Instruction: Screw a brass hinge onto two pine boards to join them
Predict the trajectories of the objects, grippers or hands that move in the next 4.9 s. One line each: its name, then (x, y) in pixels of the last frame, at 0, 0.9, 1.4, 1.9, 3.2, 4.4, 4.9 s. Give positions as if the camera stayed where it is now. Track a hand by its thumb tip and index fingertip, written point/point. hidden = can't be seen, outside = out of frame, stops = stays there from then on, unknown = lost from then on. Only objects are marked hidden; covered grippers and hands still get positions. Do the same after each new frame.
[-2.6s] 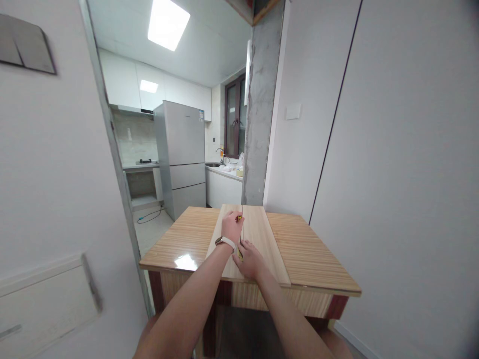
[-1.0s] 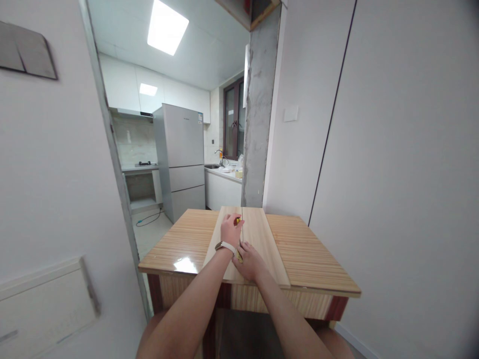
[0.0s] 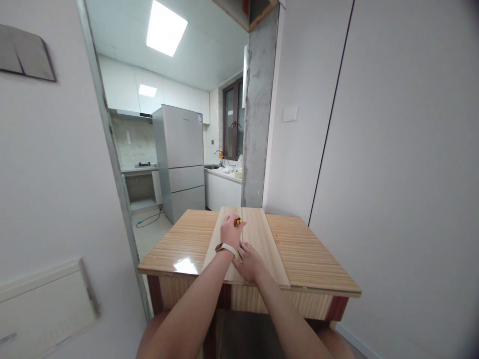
yellow and black screwdriver: (239, 225) (239, 224) (239, 225) (240, 225) (273, 239) stops
small metal screw: hidden hidden hidden hidden (226, 237) (235, 241) (249, 242)
left hand: (244, 223)/(241, 220) (241, 221)/(240, 223) (243, 221)/(241, 221) (245, 222)/(241, 221) (224, 243)/(224, 243) (234, 240)/(233, 244) (250, 241)/(250, 244)
right hand: (234, 259)/(235, 245) (233, 259)/(235, 246) (233, 259)/(236, 246) (234, 259)/(236, 246) (268, 237)/(272, 227) (266, 240)/(268, 231) (269, 241)/(271, 232)

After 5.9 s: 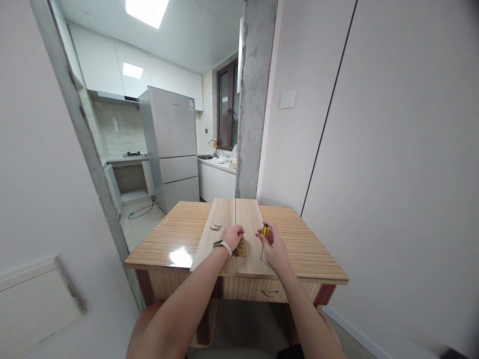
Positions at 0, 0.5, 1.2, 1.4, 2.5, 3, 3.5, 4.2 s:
yellow and black screwdriver: (265, 234) (262, 228) (251, 218) (250, 217) (244, 218) stops
left hand: (242, 235)/(245, 234) (242, 238)/(245, 235) (242, 238)/(244, 236) (242, 238)/(244, 236) (244, 259)/(239, 237) stops
right hand: (260, 235)/(263, 225) (260, 226)/(263, 218) (249, 217)/(251, 210) (249, 217)/(248, 209) (248, 209)/(241, 207) (245, 209)/(242, 209) (246, 209)/(242, 209) (243, 209)/(245, 212)

